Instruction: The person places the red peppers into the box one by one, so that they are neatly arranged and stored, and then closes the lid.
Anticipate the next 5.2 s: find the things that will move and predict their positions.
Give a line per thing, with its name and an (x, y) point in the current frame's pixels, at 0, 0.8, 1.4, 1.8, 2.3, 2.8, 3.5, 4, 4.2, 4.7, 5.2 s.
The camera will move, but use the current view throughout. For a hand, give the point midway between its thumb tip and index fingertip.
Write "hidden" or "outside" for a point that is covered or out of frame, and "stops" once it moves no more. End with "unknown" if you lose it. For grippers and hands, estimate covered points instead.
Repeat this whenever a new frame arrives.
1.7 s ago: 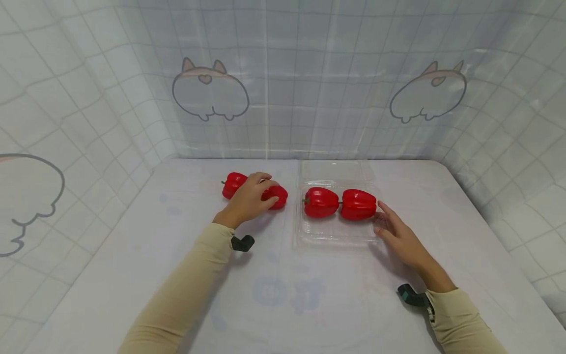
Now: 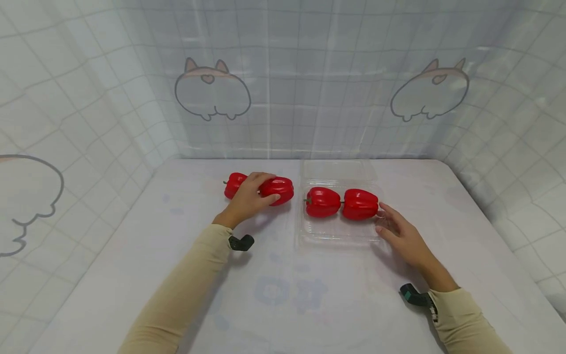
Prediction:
red bell pepper: (277, 191) (284, 188) (285, 190) (288, 189) (297, 185) (307, 185) (317, 190) (320, 192) (321, 193) (328, 194) (340, 201)
left hand: (269, 188) (275, 184) (276, 184) (279, 182) (288, 184) (301, 183) (310, 184) (312, 184) (312, 185) (320, 190) (333, 198)

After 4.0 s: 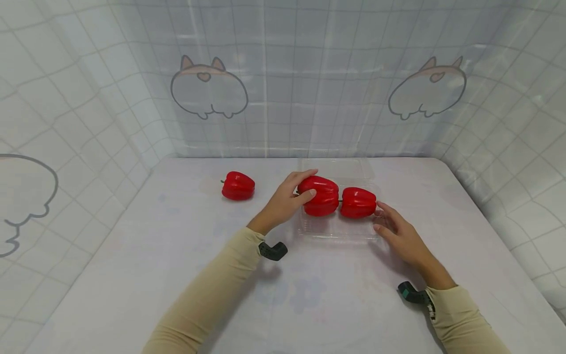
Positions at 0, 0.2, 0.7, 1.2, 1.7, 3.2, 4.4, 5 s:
red bell pepper: (318, 191) (319, 191) (326, 193) (338, 200) (349, 210) (357, 221) (362, 221) (362, 222)
left hand: (310, 183) (310, 183) (318, 188) (332, 196) (342, 208) (348, 222) stops

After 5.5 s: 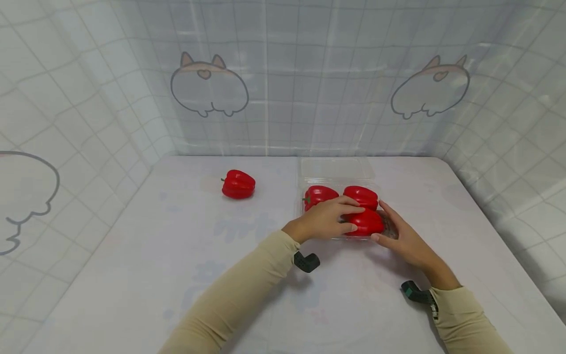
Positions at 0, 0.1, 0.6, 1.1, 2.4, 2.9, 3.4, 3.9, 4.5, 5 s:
left hand: (354, 221) (355, 221) (355, 221) (351, 218) (299, 197) (283, 192) (263, 187) (246, 182) (231, 176) (228, 179)

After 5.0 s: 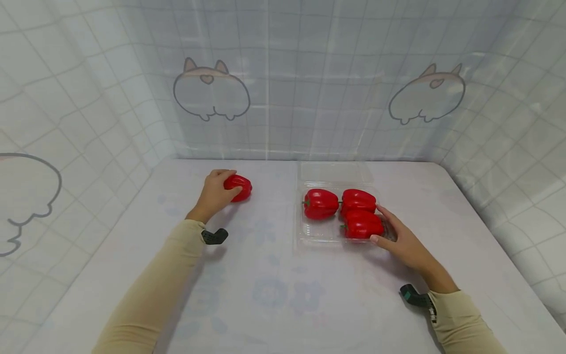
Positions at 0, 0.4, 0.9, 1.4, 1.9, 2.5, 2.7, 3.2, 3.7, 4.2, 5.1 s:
red bell pepper: (237, 188) (238, 189) (236, 191) (237, 191) (239, 192) (244, 191) (245, 189) (252, 186) (257, 184) (265, 187) (285, 190)
left hand: (229, 180) (230, 184) (224, 184) (225, 184) (227, 187) (230, 185) (230, 179) (235, 173) (242, 175) (250, 178) (276, 183)

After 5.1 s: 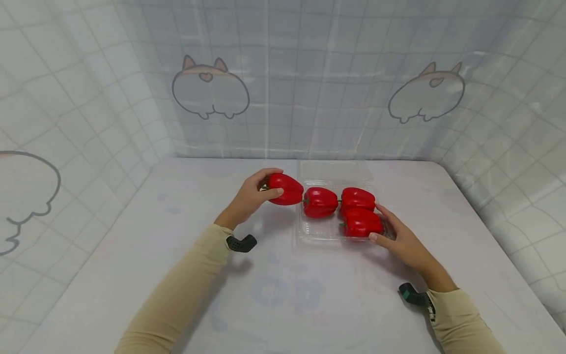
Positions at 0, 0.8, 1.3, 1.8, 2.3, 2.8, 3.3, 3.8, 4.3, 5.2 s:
red bell pepper: (284, 189) (303, 193) (312, 202) (317, 210) (318, 212) (320, 217) (322, 221) stops
left hand: (275, 182) (292, 188) (301, 199) (306, 208) (306, 210) (309, 215) (311, 219) stops

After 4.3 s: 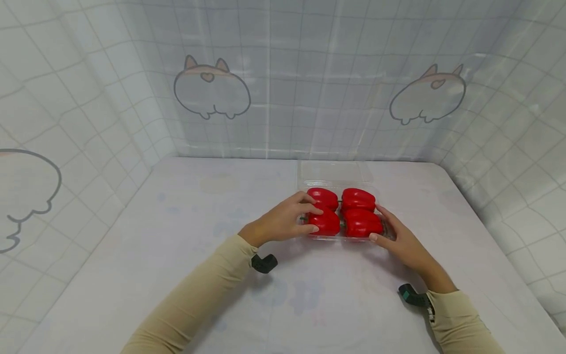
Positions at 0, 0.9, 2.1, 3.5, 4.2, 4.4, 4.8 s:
left hand: (312, 224) (312, 224) (308, 218) (292, 181) (294, 173) stops

